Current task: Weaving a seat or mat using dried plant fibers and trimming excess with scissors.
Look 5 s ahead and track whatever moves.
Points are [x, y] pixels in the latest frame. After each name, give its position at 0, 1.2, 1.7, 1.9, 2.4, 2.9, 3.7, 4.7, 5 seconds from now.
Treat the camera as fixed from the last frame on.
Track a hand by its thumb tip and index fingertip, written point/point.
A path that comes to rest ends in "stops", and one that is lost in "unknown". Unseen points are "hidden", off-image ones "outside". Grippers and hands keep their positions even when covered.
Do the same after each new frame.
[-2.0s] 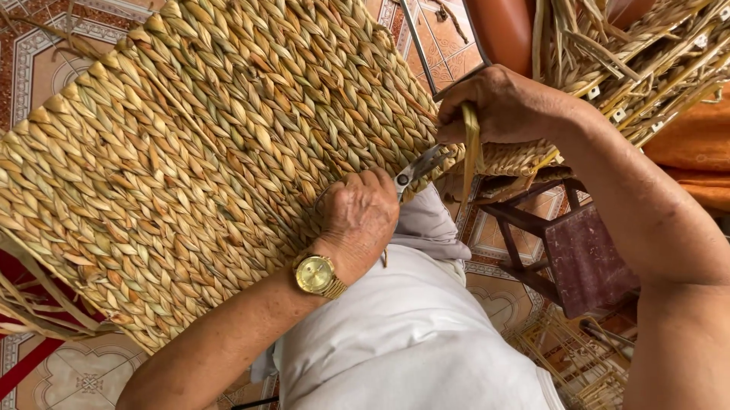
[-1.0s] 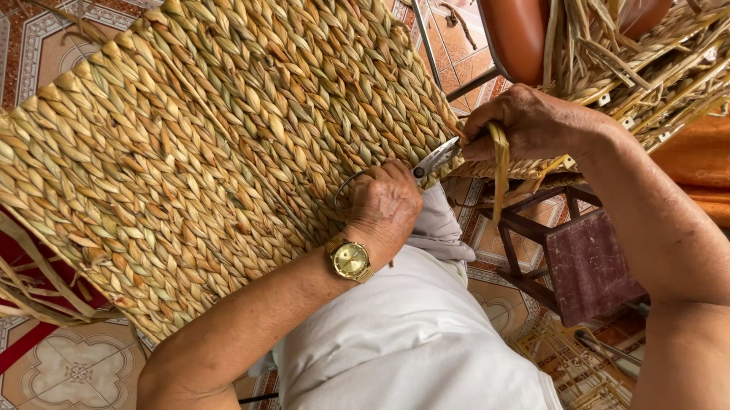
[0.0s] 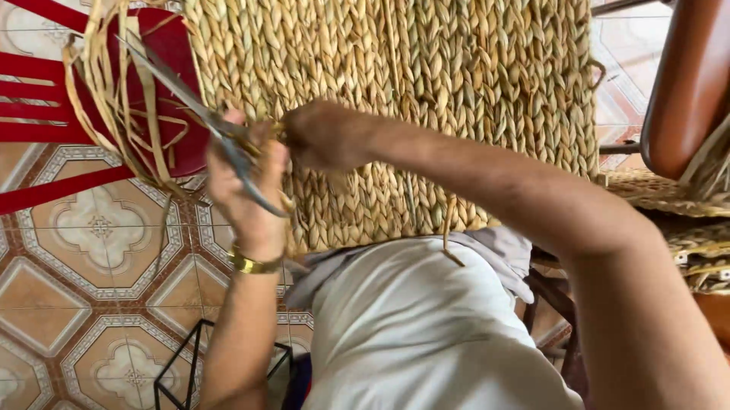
woven plant-fiber mat: [397, 102] [398, 100] [395, 101] [391, 96] [397, 101] [389, 103] [401, 95] [396, 82] [400, 91]
metal scissors: [217, 128] [390, 210] [406, 205] [404, 209] [413, 183] [435, 163] [390, 178] [399, 194] [362, 162]
short dried fiber strip: [447, 233] [485, 151] [481, 150] [487, 155] [502, 164] [519, 140] [486, 154] [456, 139] hidden
left hand: [276, 146]/[244, 117] [354, 219]/[367, 194] [372, 209]/[375, 195] [378, 208]/[377, 200] [384, 188]/[389, 169] [403, 167]/[407, 147] [356, 190]/[365, 166] [369, 204]/[370, 192] [336, 181]/[333, 157]
right hand: [300, 157]/[301, 158] [466, 175]/[458, 172] [463, 166]/[458, 165] [480, 149]/[475, 161] [495, 160]/[495, 140] [504, 153]/[505, 150] [491, 154]/[493, 141] [450, 159]/[455, 155] [483, 94]/[478, 109]

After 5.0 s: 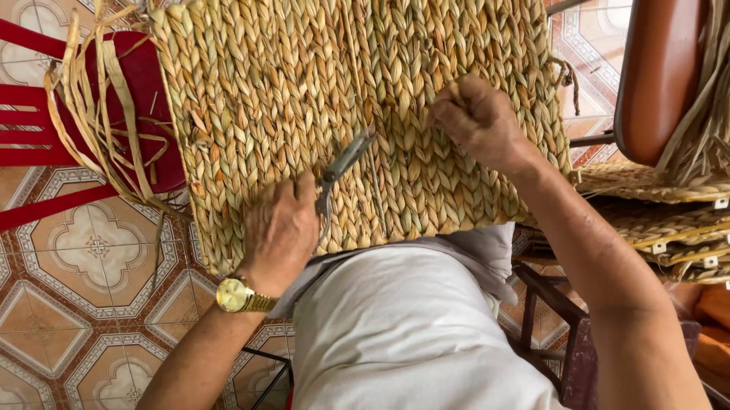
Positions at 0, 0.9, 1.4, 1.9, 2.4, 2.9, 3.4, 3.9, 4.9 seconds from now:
woven plant-fiber mat: [363, 105] [360, 114] [357, 128] [350, 123] [344, 137] [348, 128] [346, 126] [340, 119] [345, 144]
metal scissors: [330, 177] [355, 151] [345, 124] [351, 118] [332, 131] [373, 129] [380, 124] [379, 128] [349, 112]
left hand: [304, 198]/[300, 174] [326, 166]/[326, 162] [318, 149]/[314, 127] [326, 135]/[323, 131] [308, 161]/[308, 133] [342, 143]/[340, 126] [351, 142]/[347, 126] [351, 139]/[349, 130] [323, 132]/[320, 114]
right hand: [441, 105]/[438, 120] [392, 112]/[404, 120] [424, 47]/[410, 42] [398, 60]/[395, 62] unknown

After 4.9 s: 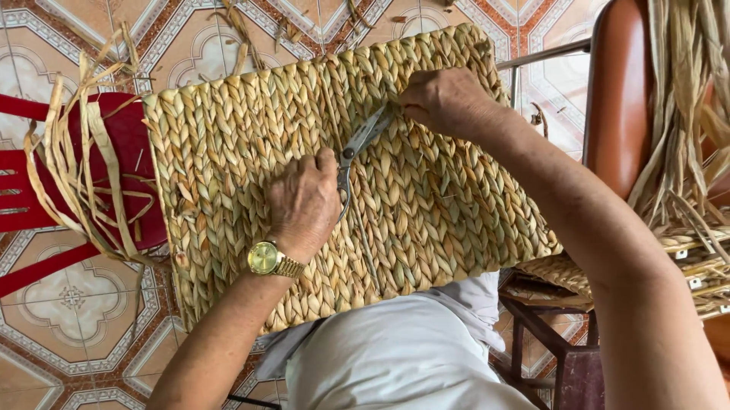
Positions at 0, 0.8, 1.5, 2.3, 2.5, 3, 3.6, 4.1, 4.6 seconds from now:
woven plant-fiber mat: [344, 182] [359, 175] [345, 178] [346, 189] [345, 187] [338, 175] [345, 176] [351, 180] [351, 180]
metal scissors: [348, 154] [375, 157] [365, 150] [415, 143] [431, 131] [426, 115] [440, 113] [410, 123] [414, 247]
left hand: [324, 172]/[321, 156] [346, 172]/[342, 148] [343, 168]/[349, 154] [387, 154]/[386, 130] [400, 147]/[402, 120] [392, 120]/[393, 127] [410, 120]/[409, 101] [397, 140]/[394, 132] [385, 292]/[406, 263]
right hand: [403, 105]/[405, 104] [428, 110]/[435, 122] [487, 43]/[487, 47] [482, 88]/[485, 105] [483, 87]/[487, 104] [487, 80]/[485, 91] [492, 83]/[487, 93] [619, 24]/[605, 36] [418, 223]/[389, 250]

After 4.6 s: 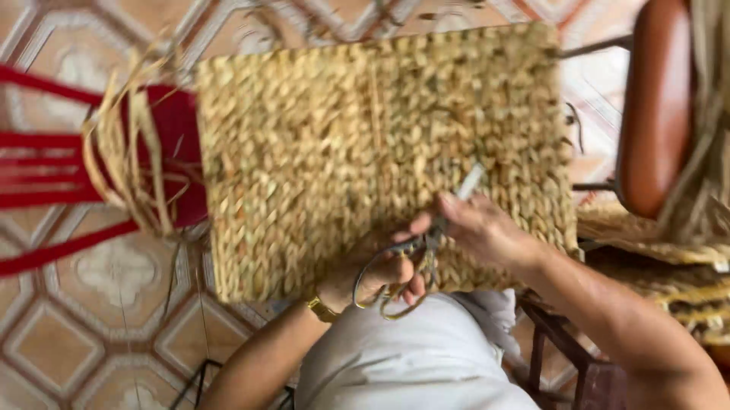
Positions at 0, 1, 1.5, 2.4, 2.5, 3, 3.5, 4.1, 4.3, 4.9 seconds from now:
woven plant-fiber mat: [382, 163] [382, 163] [383, 143] [382, 149] [382, 149] [390, 145] [389, 142] [392, 135] [401, 137] [394, 141]
metal scissors: [433, 230] [298, 181] [266, 258] [297, 249] [281, 246] [272, 245] [278, 241] [237, 255] [238, 256] [259, 224]
left hand: [402, 268]/[424, 246] [301, 214]/[265, 172] [245, 286]/[237, 253] [268, 265]/[269, 250] [266, 273]/[258, 249] [259, 278]/[242, 243] [258, 264]/[251, 243] [242, 281]/[222, 263] [240, 288]/[211, 261] [240, 249]/[236, 235]
right hand: [439, 206]/[408, 233] [294, 157]/[282, 162] [326, 225]/[324, 220] [339, 180]/[340, 186] [336, 174]/[336, 170] [309, 195]/[305, 189] [307, 197]/[311, 194] [285, 192]/[282, 193] [293, 182]/[300, 191] [275, 177]/[286, 181]

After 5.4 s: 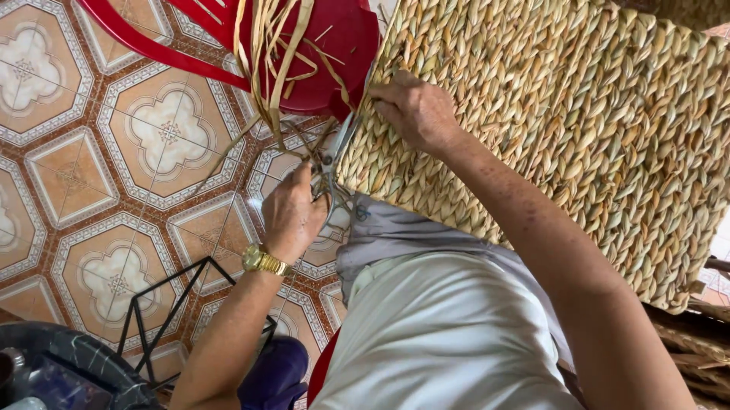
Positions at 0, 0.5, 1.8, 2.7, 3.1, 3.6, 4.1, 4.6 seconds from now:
woven plant-fiber mat: [545, 131] [543, 136] [562, 130] [562, 130] [562, 129] [554, 132] [559, 138] [561, 141]
metal scissors: [330, 162] [331, 144] [304, 153] [335, 144] [427, 191] [444, 179] [430, 159] [472, 175]
left hand: [326, 191]/[308, 162] [313, 174]/[300, 137] [327, 159]/[322, 155] [340, 166]/[332, 143] [388, 190]/[408, 167] [408, 180]/[419, 164] [394, 164]/[408, 137] [433, 174]/[447, 154]
right hand: [382, 98]/[374, 89] [371, 103]/[375, 105] [394, 190]/[389, 188] outside [511, 166]/[504, 157] [502, 168]/[508, 172] [581, 136]/[586, 121] [532, 167]/[532, 164]

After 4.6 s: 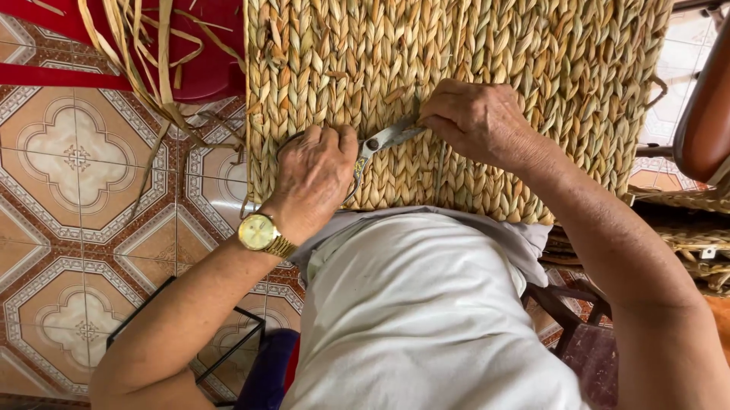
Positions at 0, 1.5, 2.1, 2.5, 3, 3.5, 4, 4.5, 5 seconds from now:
woven plant-fiber mat: [448, 80] [454, 86] [437, 90] [436, 89] [446, 74] [446, 74] [416, 84] [415, 73] [408, 84]
metal scissors: [372, 145] [382, 190] [264, 156] [284, 204] [254, 158] [239, 135] [259, 133] [273, 116] [249, 113]
left hand: [333, 156]/[337, 132] [343, 191]/[347, 185] [235, 174]/[233, 156] [247, 224]/[253, 190] [238, 192]/[223, 158] [235, 171]/[212, 138] [248, 174]/[222, 129] [238, 141]/[237, 120] [222, 145]/[207, 112]
right hand: [427, 117]/[428, 114] [433, 170]/[435, 169] [414, 112]/[420, 110] [357, 167]/[366, 167] [358, 119]/[360, 119] [361, 26]/[365, 34] [311, 54]/[307, 49] [301, 46]/[314, 56] [305, 56]/[306, 40]

